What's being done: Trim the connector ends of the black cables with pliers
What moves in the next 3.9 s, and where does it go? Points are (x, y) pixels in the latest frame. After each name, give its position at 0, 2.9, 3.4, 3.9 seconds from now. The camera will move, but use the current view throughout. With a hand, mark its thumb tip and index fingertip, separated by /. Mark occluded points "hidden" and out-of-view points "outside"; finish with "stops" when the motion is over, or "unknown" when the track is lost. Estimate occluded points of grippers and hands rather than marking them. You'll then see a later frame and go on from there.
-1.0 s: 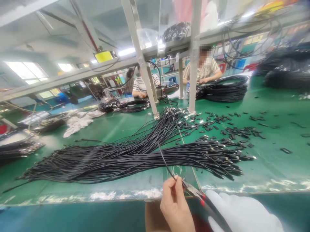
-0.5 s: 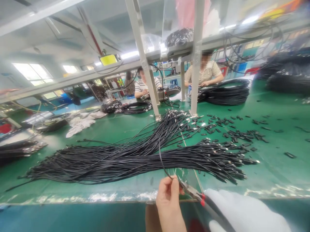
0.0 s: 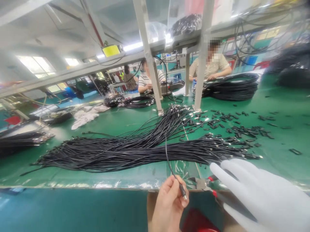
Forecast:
left hand: (180, 179)/(182, 183) (182, 172)/(183, 180) stops

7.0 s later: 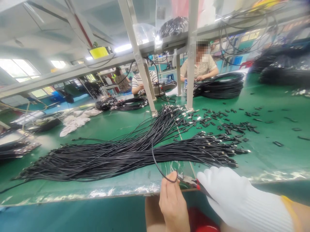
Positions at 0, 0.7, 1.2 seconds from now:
red and grey handled pliers: (195, 184) (203, 194) (204, 194)
black cable with metal connector: (155, 159) (159, 160) (165, 163)
left hand: (174, 180)/(176, 175) (172, 179)/(178, 181) (177, 183)/(181, 187)
right hand: (215, 191)/(208, 190) (220, 195)/(217, 197) (220, 189)/(208, 177)

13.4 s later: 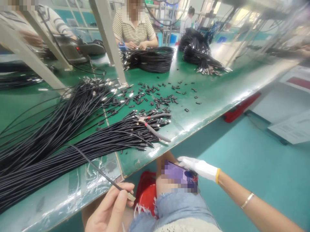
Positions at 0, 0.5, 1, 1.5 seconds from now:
smartphone in orange case: (180, 176) (181, 177) (178, 182) (182, 196)
right hand: (181, 160)/(178, 160) (177, 163)/(175, 161) (171, 169)/(168, 165) (172, 174)/(168, 167)

